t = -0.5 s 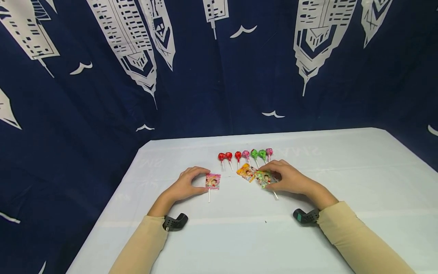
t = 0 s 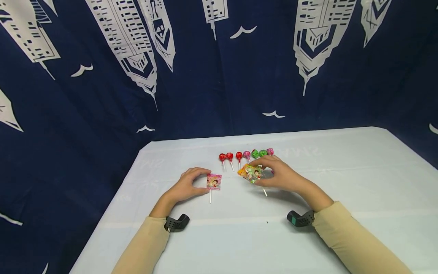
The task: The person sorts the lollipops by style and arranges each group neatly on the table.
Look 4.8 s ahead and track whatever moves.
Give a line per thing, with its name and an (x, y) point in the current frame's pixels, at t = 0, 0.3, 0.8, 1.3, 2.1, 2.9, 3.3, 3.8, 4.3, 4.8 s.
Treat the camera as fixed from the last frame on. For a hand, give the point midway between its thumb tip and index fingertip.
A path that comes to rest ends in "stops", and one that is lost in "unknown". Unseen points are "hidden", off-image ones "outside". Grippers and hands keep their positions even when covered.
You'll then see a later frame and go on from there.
flat lollipop in green wrapper: (254, 174) (242, 175) (230, 180) stops
flat lollipop in orange wrapper: (245, 171) (245, 171) (245, 171) (245, 171) (245, 171) (245, 171) (245, 171) (247, 174) (247, 178) (246, 181)
right hand: (257, 175) (243, 176) (231, 182) (228, 184) (227, 182) (246, 165) (252, 166) (252, 169) (249, 177) (248, 184)

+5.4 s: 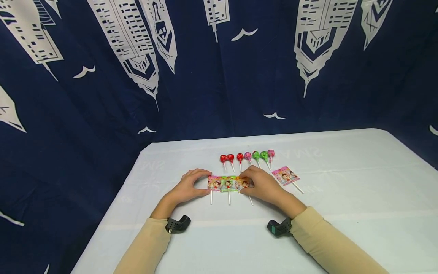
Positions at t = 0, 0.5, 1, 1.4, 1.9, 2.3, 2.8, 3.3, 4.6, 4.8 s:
flat lollipop in pink wrapper: (285, 176) (285, 176) (285, 176) (285, 176) (285, 176) (285, 176) (286, 176) (286, 177) (270, 180) (267, 181)
right hand: (245, 185) (244, 184) (247, 176) (261, 173) (278, 169) (284, 174) (288, 175) (288, 176) (274, 179) (271, 180)

